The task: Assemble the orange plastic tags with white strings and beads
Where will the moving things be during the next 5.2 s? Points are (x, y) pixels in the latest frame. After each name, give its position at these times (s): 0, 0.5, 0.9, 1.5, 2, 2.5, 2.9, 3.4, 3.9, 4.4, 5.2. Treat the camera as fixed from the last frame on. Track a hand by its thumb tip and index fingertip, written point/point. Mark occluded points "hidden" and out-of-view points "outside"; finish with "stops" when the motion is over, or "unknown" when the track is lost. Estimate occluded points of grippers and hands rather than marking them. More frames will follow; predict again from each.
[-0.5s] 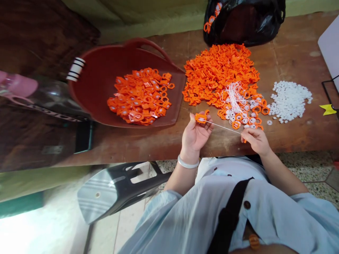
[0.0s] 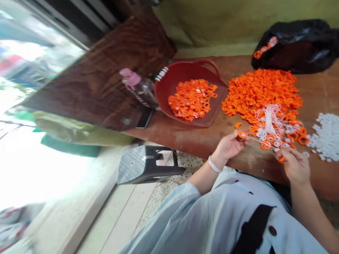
orange plastic tag with pull string: (243, 135) (247, 137) (254, 139) (251, 139) (256, 140) (259, 141) (258, 142) (266, 145) (257, 139) (244, 133) (252, 134)
left hand: (238, 129)/(244, 131) (250, 138)/(247, 137) (259, 144)/(255, 137) (252, 138)/(250, 136) (261, 141)/(258, 139) (259, 141)/(256, 134) (259, 141)/(254, 136) (265, 143)/(259, 138) (259, 141)/(253, 136) (245, 133)/(241, 131) (254, 134)/(249, 131)

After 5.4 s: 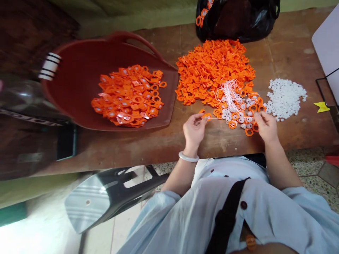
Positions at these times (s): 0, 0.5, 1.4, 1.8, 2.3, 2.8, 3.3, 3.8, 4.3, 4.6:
orange plastic tag with pull string: (207, 116) (217, 119) (217, 123) (216, 122) (209, 122) (226, 127) (229, 129) (226, 131) (217, 131) (222, 134)
left hand: (212, 117)/(208, 116) (219, 119)/(215, 117) (217, 122)/(214, 120) (216, 121)/(214, 120) (213, 121)/(210, 120) (223, 125)/(221, 124) (225, 127)/(223, 125) (227, 129)/(224, 127) (219, 131)/(217, 127) (222, 133)/(218, 127)
right hand: (249, 115)/(251, 124) (246, 116)/(249, 126) (254, 116)/(256, 118) (254, 115)/(254, 118) (249, 116)/(251, 121) (239, 124)/(241, 124) (236, 125)/(240, 126) (224, 136)/(226, 120) (230, 134)/(235, 135) (226, 136)/(229, 133)

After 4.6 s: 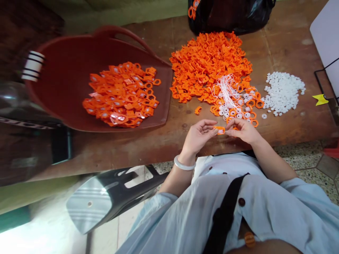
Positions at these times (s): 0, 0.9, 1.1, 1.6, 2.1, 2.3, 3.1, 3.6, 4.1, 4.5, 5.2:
orange plastic tag with pull string: (220, 131) (223, 132) (222, 131) (223, 128) (219, 120) (213, 118) (223, 121) (211, 105) (220, 107) (216, 110) (212, 111)
left hand: (220, 130)/(216, 124) (223, 130)/(219, 130) (222, 129)/(218, 128) (224, 129)/(221, 126) (216, 120)/(218, 116) (211, 117)/(214, 114) (221, 119)/(224, 115) (216, 108)/(213, 105) (223, 110)/(221, 107) (215, 109)/(213, 109) (212, 115)/(211, 112)
right hand: (225, 133)/(228, 129) (222, 132)/(224, 130) (223, 131)/(222, 129) (224, 127)/(223, 125) (238, 114)/(230, 115) (231, 121)/(226, 121) (221, 124)/(222, 115) (241, 108)/(240, 109) (244, 106)/(245, 106) (257, 102)/(259, 102) (253, 108)/(255, 107)

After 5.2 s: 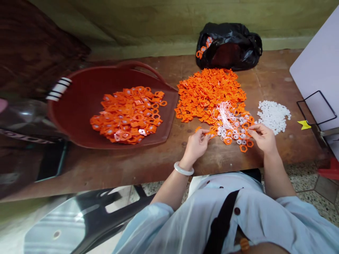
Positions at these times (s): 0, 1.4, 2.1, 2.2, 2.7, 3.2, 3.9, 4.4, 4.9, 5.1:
orange plastic tag with pull string: (211, 133) (206, 124) (230, 137) (225, 135) (221, 136) (206, 134) (210, 135) (213, 134) (200, 129) (209, 133)
left hand: (211, 135)/(209, 133) (207, 130)/(206, 122) (228, 140)/(229, 135) (226, 138)/(225, 134) (222, 138)/(222, 134) (205, 134)/(205, 130) (210, 135)/(210, 133) (213, 135)/(212, 132) (204, 129)/(202, 127) (210, 133)/(208, 130)
right hand: (247, 131)/(248, 130) (243, 137)/(245, 136) (235, 146)/(223, 148) (226, 144)/(224, 146) (221, 145)/(224, 149) (245, 141)/(244, 144) (244, 140)/(244, 142) (238, 141)/(238, 142) (245, 135)/(246, 138) (243, 137)/(244, 140)

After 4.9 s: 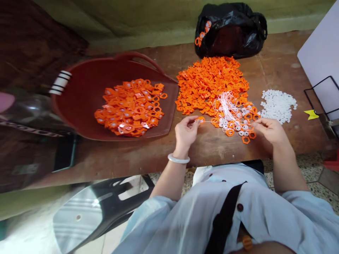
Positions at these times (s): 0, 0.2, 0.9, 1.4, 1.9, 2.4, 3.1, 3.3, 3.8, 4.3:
orange plastic tag with pull string: (201, 120) (210, 124) (227, 128) (216, 127) (207, 128) (213, 127) (221, 131) (224, 133) stops
left hand: (205, 121)/(203, 119) (212, 124)/(209, 122) (226, 127)/(224, 126) (217, 125)/(215, 124) (206, 127)/(204, 125) (214, 127)/(212, 125) (221, 129)/(220, 127) (224, 131)/(223, 129) (227, 133)/(227, 132) (224, 131)/(223, 130)
right hand: (247, 126)/(248, 129) (245, 128)/(247, 131) (234, 130)/(238, 131) (243, 122)/(246, 123) (257, 120)/(261, 119) (241, 126)/(245, 122) (230, 128)/(234, 126) (227, 132)/(230, 129) (224, 135)/(228, 133) (224, 132)/(225, 131)

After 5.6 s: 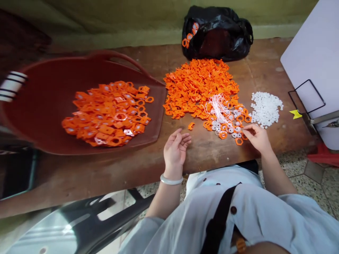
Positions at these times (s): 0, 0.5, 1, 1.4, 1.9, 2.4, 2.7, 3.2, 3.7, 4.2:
orange ring with white string and bead: (239, 141) (238, 136) (227, 143) (229, 150) (228, 161) (227, 161) (228, 161) (228, 161) (228, 160) (219, 141)
left hand: (181, 132)/(181, 130) (184, 136)/(183, 134) (224, 146)/(224, 139) (174, 126)/(172, 126) (211, 138)/(209, 134) (213, 138)/(212, 137) (218, 138)/(215, 137) (220, 140)/(217, 137) (220, 142)/(217, 138) (217, 142)/(216, 141)
right hand: (242, 130)/(242, 130) (233, 137)/(233, 134) (227, 142)/(224, 144) (221, 150)/(226, 154) (211, 148)/(211, 127) (218, 135)/(217, 138) (218, 135)/(217, 138) (221, 136)/(219, 140) (219, 136)/(219, 139) (221, 142)/(218, 146)

